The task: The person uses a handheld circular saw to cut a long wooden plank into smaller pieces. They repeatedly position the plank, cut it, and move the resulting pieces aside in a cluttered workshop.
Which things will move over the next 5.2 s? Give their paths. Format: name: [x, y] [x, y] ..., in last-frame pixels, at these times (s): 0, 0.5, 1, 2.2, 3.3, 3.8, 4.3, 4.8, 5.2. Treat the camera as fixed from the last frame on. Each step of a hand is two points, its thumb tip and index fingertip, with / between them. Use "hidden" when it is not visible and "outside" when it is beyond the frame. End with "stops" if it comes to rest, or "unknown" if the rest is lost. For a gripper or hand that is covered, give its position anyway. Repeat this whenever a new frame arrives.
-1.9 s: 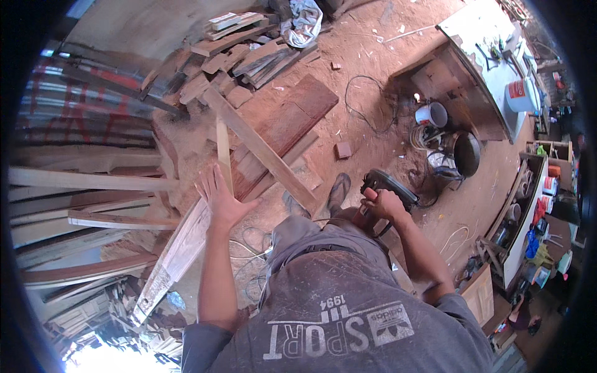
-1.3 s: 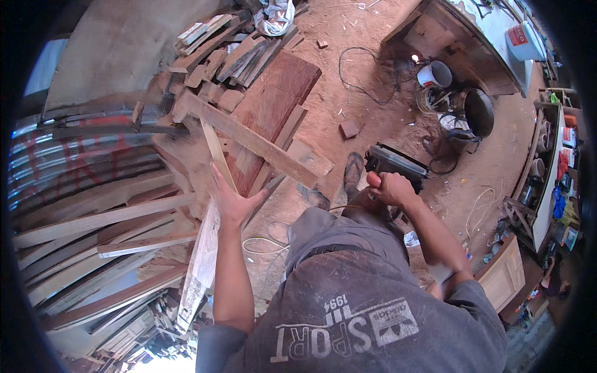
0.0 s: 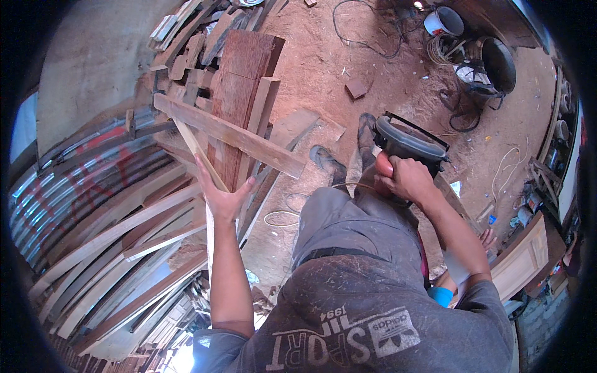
red circular saw: [401, 152] [402, 153] [381, 129] [283, 127] [245, 126] [238, 116] [242, 109] [241, 104] [228, 106]
triangular wooden saw guide: [215, 147] [216, 143] [225, 136] [215, 121] [217, 113] [207, 114] [206, 112] stops
left hand: [254, 180]/[195, 155] [253, 179]/[196, 153] [260, 172]/[203, 149] [269, 168]/[210, 141] [273, 161]/[220, 138] [270, 165]/[212, 141] stops
right hand: [380, 179]/[395, 169] [382, 164]/[399, 157] [389, 170]/[403, 143] [288, 163]/[306, 140] [256, 149]/[272, 124] [245, 138]/[259, 116] [231, 131]/[241, 117] [226, 125]/[233, 110] [207, 122]/[222, 119]

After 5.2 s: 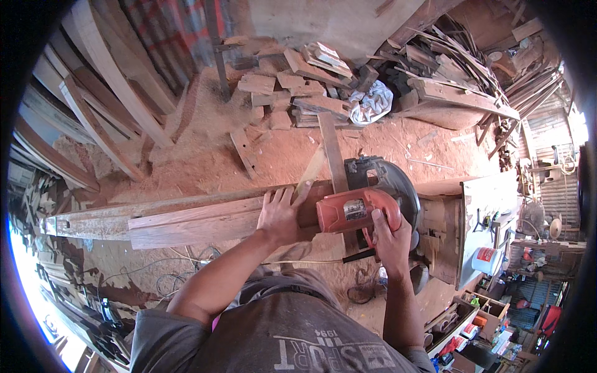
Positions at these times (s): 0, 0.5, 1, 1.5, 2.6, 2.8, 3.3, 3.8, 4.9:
red circular saw: [368, 203] [368, 198] [368, 191] [398, 254] [346, 232] [348, 231] [338, 214] stops
triangular wooden saw guide: [326, 163] [325, 167] [324, 162] [318, 179] [263, 189] [250, 198] [258, 196] [302, 189] [96, 210]
reddish-brown plank: [266, 214] [266, 214] [266, 214] [266, 214] [266, 214] [266, 214] [266, 214] [275, 201] [209, 221]
left hand: [310, 233]/[307, 180] [313, 233]/[308, 178] [309, 231]/[305, 176] [301, 229]/[299, 174] [267, 253]/[254, 182] [266, 267]/[242, 189] [264, 262]/[255, 187] [283, 234]/[286, 182] [116, 229]/[111, 226]
right hand: [378, 208]/[374, 212] [374, 200]/[371, 197] [371, 188]/[368, 189] [407, 264]/[402, 257] [335, 229]/[338, 227] [342, 225]/[343, 225] [319, 207]/[317, 208] [357, 171]/[348, 171] [242, 234]/[238, 199]

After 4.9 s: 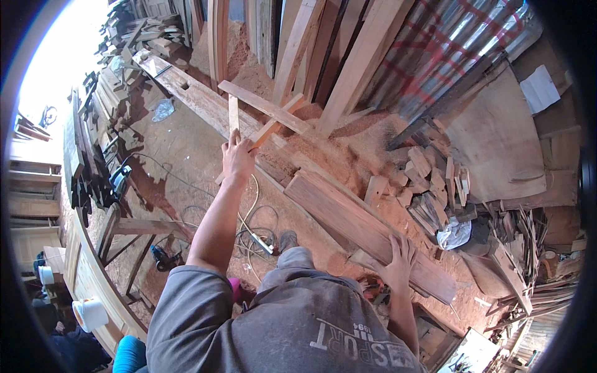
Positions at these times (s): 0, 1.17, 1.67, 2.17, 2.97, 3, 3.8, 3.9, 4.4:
triangular wooden saw guide: [256, 117] [253, 126] [249, 126] [185, 116] [164, 135] [157, 138] [131, 145] [128, 148] [122, 155]
reddish-brown plank: [368, 235] [368, 235] [388, 75] [334, 43] [309, 74] stops
metal try square: [161, 70] [161, 70] [161, 70] [161, 70] [161, 70] [161, 70] [161, 70] [161, 70] [143, 77]
left hand: [257, 151]/[253, 143] [251, 165]/[229, 143] [241, 165]/[218, 143] [183, 155]/[160, 135] [176, 165]/[152, 166] [174, 167]/[150, 169] [138, 159]/[130, 166] [135, 160]/[126, 167] [131, 161]/[121, 174]
right hand: [373, 260]/[394, 238] [354, 256]/[371, 217] [381, 128]/[411, 92] [322, 44]/[357, 45] [265, 98]/[274, 92] [263, 100]/[272, 94] [171, 88]/[175, 81] [166, 86]/[170, 75] [146, 84]/[147, 80]

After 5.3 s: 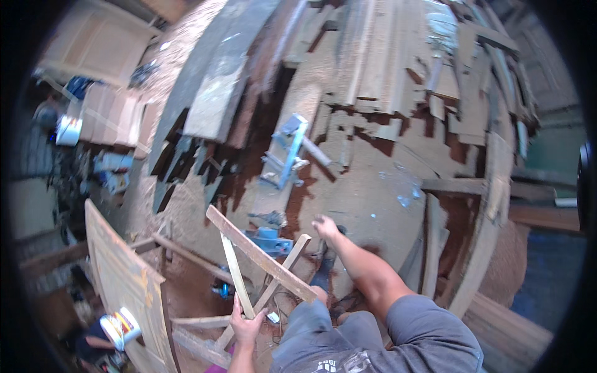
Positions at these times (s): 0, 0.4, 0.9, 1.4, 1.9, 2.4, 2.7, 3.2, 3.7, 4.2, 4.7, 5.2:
triangular wooden saw guide: [258, 266] [365, 233] [459, 365] outside outside outside outside hidden outside outside outside outside
long pale wooden plank: [506, 334] [506, 334] [506, 334] hidden hidden hidden hidden hidden outside outside outside outside
left hand: [269, 316]/[240, 300] [327, 280]/[321, 244] [452, 361]/[478, 341] unknown
right hand: [309, 227]/[311, 218] [400, 299]/[391, 294] outside outside outside outside outside unknown

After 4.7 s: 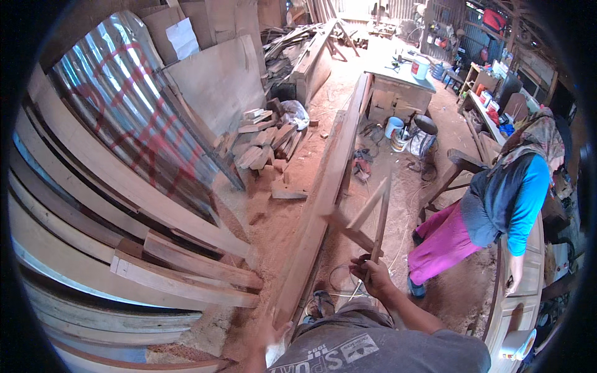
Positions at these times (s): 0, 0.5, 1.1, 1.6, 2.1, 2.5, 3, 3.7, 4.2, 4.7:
red circular saw: [361, 166] [361, 166] [361, 166] [361, 166] [361, 166] [361, 166] [361, 166] [362, 164] [394, 139] [399, 124]
triangular wooden saw guide: [366, 222] [353, 230] [351, 213] [382, 146] [350, 124] [340, 111] [331, 120] [331, 120] [332, 120] [333, 113]
long pale wooden plank: [322, 205] [323, 222] [328, 200] [340, 159] [329, 125] stops
left hand: [296, 328]/[270, 306] [303, 333]/[269, 317] [300, 317]/[262, 299] [347, 199]/[324, 176] [336, 191]/[311, 174] [364, 140]/[339, 120] [355, 135]/[327, 116] unknown
right hand: [362, 264]/[360, 257] [363, 274]/[361, 269] [375, 239]/[377, 235] [406, 160]/[406, 162] [381, 129]/[380, 131] [368, 114]/[369, 120] [371, 153]/[371, 162] [352, 175]/[349, 176] [390, 146]/[392, 146] [399, 131]/[400, 135]

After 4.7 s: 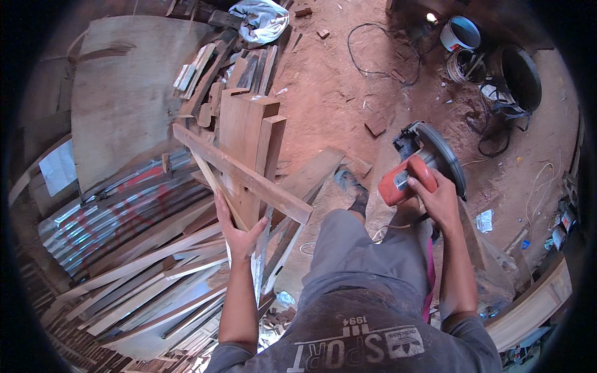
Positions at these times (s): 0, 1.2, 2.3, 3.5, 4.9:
red circular saw: [422, 168] [422, 181] [304, 216] [278, 194] [233, 176]
triangular wooden saw guide: [231, 182] [233, 181] [244, 157] [231, 150] [224, 147]
left hand: [268, 220]/[218, 192] [270, 219]/[219, 191] [286, 201]/[235, 173] stops
right hand: [412, 181]/[419, 173] [408, 199]/[419, 185] [320, 263]/[340, 224] [294, 232]/[311, 201] [247, 195]/[267, 171]

